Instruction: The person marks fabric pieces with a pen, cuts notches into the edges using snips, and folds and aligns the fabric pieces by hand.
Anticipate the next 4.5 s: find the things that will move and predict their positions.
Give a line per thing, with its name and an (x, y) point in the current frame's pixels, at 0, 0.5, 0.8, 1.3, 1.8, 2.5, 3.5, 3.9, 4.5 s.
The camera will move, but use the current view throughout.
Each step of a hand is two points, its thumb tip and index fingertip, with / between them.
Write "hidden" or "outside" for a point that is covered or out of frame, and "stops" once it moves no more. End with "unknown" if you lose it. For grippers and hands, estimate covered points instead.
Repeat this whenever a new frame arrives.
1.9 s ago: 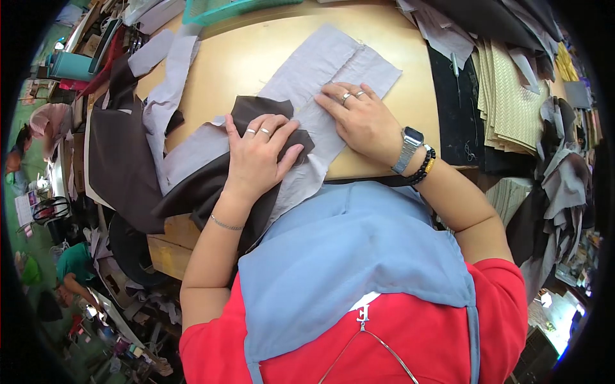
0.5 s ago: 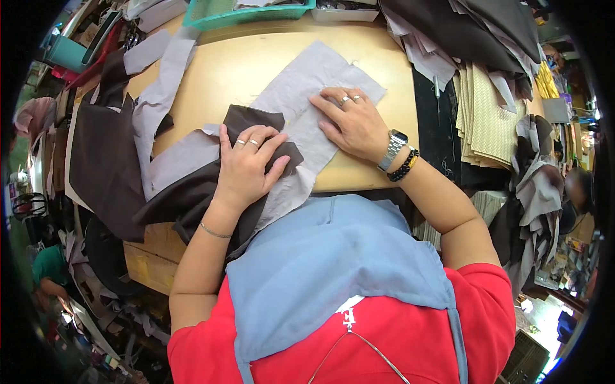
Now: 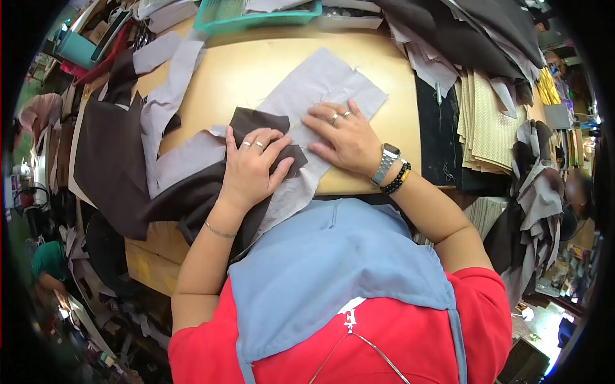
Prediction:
brown fabric piece with lavender lining: (264, 168) (265, 167) (263, 165) (273, 169) (247, 96) (262, 96) (270, 100) (278, 108) (269, 116)
right hand: (313, 143)/(309, 114) (310, 170)/(298, 128) (340, 102)/(349, 66) (376, 116)/(379, 86) (371, 132)/(362, 113) (361, 124)/(365, 113) (343, 147)/(350, 138) (289, 243)/(289, 233) (333, 123)/(338, 119)

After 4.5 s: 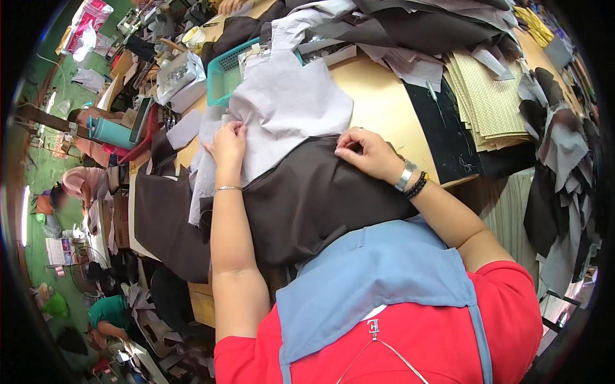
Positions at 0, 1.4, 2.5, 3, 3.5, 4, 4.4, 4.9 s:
brown fabric piece with lavender lining: (288, 163) (308, 196) (296, 179) (554, 189) (563, 195) (556, 196) stops
brown fabric piece with lavender lining: (171, 206) (171, 206) (171, 206) (168, 210) (178, 198) (277, 168) (242, 187) (249, 191)
left hand: (244, 126)/(234, 121) (255, 203)/(237, 194) (378, 213)/(370, 191) (209, 192)/(177, 182) (199, 162)/(198, 153) (287, 181)/(283, 165) (215, 175)/(208, 170) (298, 155)/(310, 155)
right hand: (337, 154)/(342, 149) (406, 113)/(419, 93) (350, 182)/(363, 119) (540, 146)/(556, 129) (566, 130)/(575, 113) (358, 152)/(360, 135) (334, 164)/(337, 154) (333, 163)/(337, 153)

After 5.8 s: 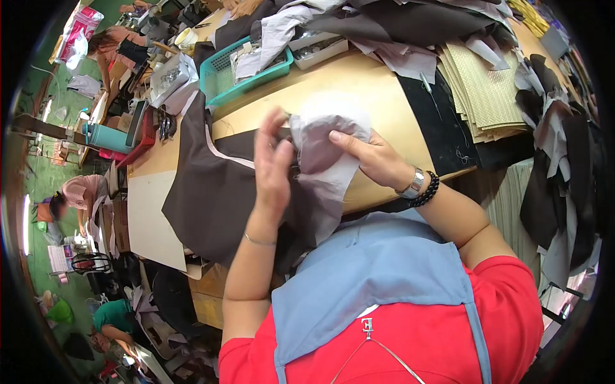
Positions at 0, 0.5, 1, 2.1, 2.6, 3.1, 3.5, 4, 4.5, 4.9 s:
brown fabric piece with lavender lining: (258, 182) (267, 180) (197, 235) (331, 181) (338, 177) (347, 176) (344, 179) (342, 175) (348, 168) (344, 170)
left hand: (298, 147)/(282, 109) (281, 140)/(298, 122) (122, 210)/(120, 190) (324, 135)/(305, 105) (317, 140)/(319, 133) (340, 166)/(334, 148) (344, 152)/(331, 146) (330, 156)/(326, 156) (343, 145)/(336, 144) (324, 156)/(321, 161)
right hand: (335, 134)/(317, 124) (315, 107)/(291, 99) (102, 258)/(104, 257) (380, 107)/(393, 77) (384, 110)/(377, 86) (351, 152)/(367, 144) (346, 166)/(345, 158) (365, 149)/(363, 128) (368, 149)/(372, 123) (374, 152)/(379, 125)

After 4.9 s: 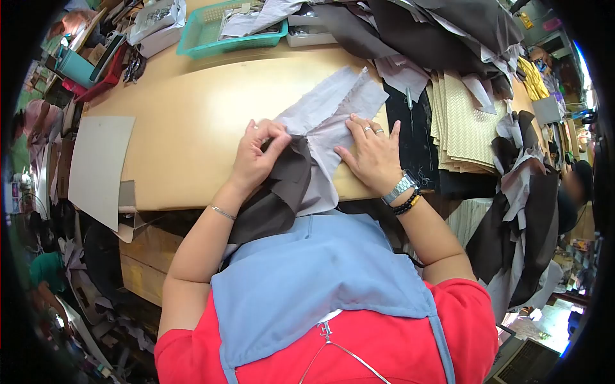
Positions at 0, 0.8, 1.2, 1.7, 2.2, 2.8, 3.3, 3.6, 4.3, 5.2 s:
gray marking pen: (408, 98) (408, 98) (408, 94) (350, 118) (349, 124) (352, 123) (350, 121) (348, 120) (343, 124) (352, 115)
left hand: (288, 139)/(283, 143) (315, 171)/(303, 117) (315, 173)/(302, 116) (316, 167)/(302, 117) (314, 162)/(303, 116) (313, 162)/(303, 116) unknown
right hand: (339, 148)/(352, 124) (367, 122)/(378, 114) (406, 109)/(409, 110) (334, 124)/(336, 120) (331, 131)/(332, 127) (334, 130)/(335, 127) (334, 126)/(337, 124) (332, 127)/(333, 123) (330, 130)/(331, 128) (336, 119)/(338, 116)

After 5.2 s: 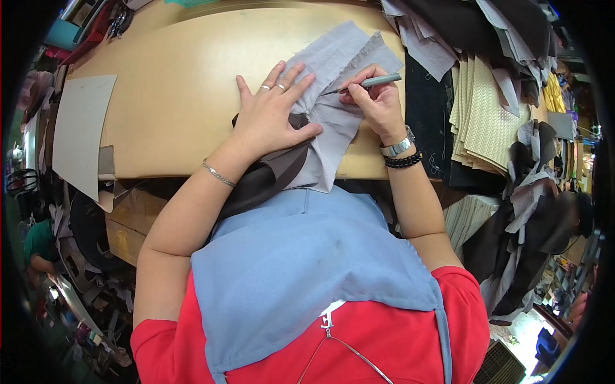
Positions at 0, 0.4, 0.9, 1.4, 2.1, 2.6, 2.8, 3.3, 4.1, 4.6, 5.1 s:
gray marking pen: (367, 84) (365, 84) (384, 75) (362, 85) (363, 87) (365, 86) (363, 86) (357, 91) stops
right hand: (348, 85)/(352, 82) (345, 89)/(349, 86) (359, 73)/(366, 65) (338, 90)/(338, 85) (338, 92)/(339, 86) (338, 91)/(340, 84) (337, 92)/(339, 85) (333, 98)/(334, 92) stops

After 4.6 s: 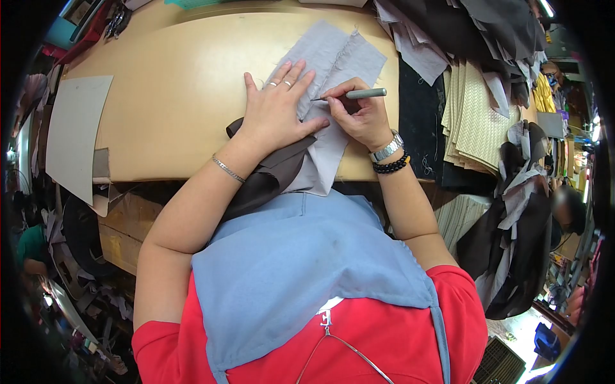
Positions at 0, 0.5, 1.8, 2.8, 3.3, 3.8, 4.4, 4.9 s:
brown fabric piece with lavender lining: (304, 130) (305, 128) (300, 123) (301, 115) stops
gray marking pen: (354, 95) (352, 95) (364, 76) (380, 46) (387, 42) (356, 79) stops
right hand: (330, 100)/(331, 96) (331, 100)/(333, 96) (350, 76)/(353, 70) (369, 46)/(373, 42) (372, 41)/(375, 42) (350, 71)/(350, 57) (350, 79)/(348, 60) (354, 79)/(350, 61)

